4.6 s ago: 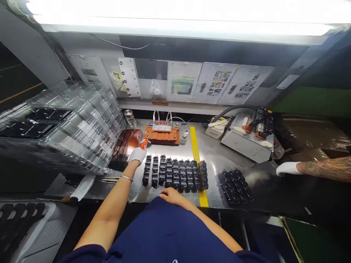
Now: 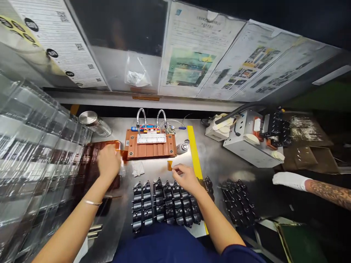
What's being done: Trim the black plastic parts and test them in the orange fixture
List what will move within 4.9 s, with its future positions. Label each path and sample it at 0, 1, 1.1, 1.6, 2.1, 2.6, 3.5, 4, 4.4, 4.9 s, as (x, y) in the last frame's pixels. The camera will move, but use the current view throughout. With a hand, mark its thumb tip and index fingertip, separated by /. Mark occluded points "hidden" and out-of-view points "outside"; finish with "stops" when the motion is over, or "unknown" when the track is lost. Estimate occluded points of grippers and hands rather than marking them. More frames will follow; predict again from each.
amber film strip: (170, 166) (163, 179) (157, 181) (149, 146) (151, 140) stops
left hand: (121, 151)/(118, 146) (184, 136)/(187, 137) unknown
right hand: (174, 171)/(171, 172) (172, 178)/(170, 180) (171, 176)/(168, 178) (163, 148)/(165, 148) (165, 144)/(165, 144) stops

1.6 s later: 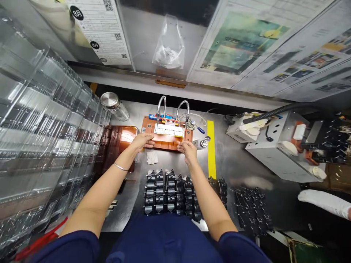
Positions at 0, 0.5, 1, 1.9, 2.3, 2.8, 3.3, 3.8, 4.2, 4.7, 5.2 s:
amber film strip: (167, 139) (169, 132) stops
left hand: (155, 135)/(152, 137) (159, 131)/(152, 131) (159, 130)/(152, 131) (157, 135)/(152, 134) (157, 134)/(153, 135) (157, 132)/(153, 132) (156, 132)/(153, 132) (155, 134)/(152, 133) (148, 129)/(144, 134) (150, 130)/(144, 136) (150, 135)/(143, 134)
right hand: (181, 142)/(182, 143) (183, 138)/(183, 139) (183, 137)/(183, 138) (181, 138)/(183, 139) (183, 139)/(183, 139) (182, 137)/(183, 139) (182, 137)/(183, 139) (182, 137)/(183, 139) (183, 143)/(185, 145) (180, 152)/(185, 141) (215, 168)/(217, 164)

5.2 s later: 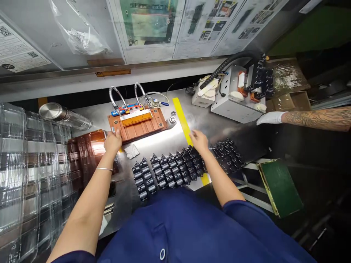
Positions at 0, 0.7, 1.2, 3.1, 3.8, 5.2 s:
black plastic part: (198, 161) (155, 140) (137, 120) (174, 211) (169, 212) hidden
left hand: (118, 131)/(113, 134) (139, 150)/(137, 143) (135, 129)/(139, 124) unknown
right hand: (187, 136)/(189, 132) (171, 145)/(168, 137) (157, 116)/(157, 111) (173, 227)/(177, 220) (181, 231)/(171, 213) (97, 190)/(91, 179)

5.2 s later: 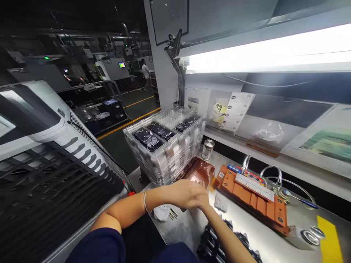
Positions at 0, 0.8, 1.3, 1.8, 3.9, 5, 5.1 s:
amber film strip: hidden (196, 205) (205, 195) (211, 229) (279, 205) (255, 186) (254, 186)
left hand: (203, 206)/(211, 198) (194, 192)/(193, 191) (203, 204)/(208, 203) (209, 220)/(213, 226) (283, 201)/(276, 203) (237, 178)/(235, 178) (237, 178)/(235, 178)
right hand: (190, 193)/(192, 183) (195, 218)/(191, 203) (205, 206)/(201, 198) (210, 215)/(207, 220) (294, 214)/(290, 214) (272, 202)/(272, 204) (272, 202)/(273, 204)

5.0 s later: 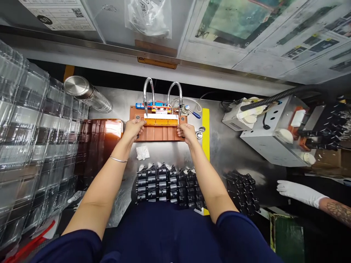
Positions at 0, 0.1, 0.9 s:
left hand: (145, 122)/(142, 124) (146, 122)/(143, 124) (137, 143)/(136, 144)
right hand: (177, 126)/(178, 127) (178, 125)/(178, 127) (203, 191)/(205, 183)

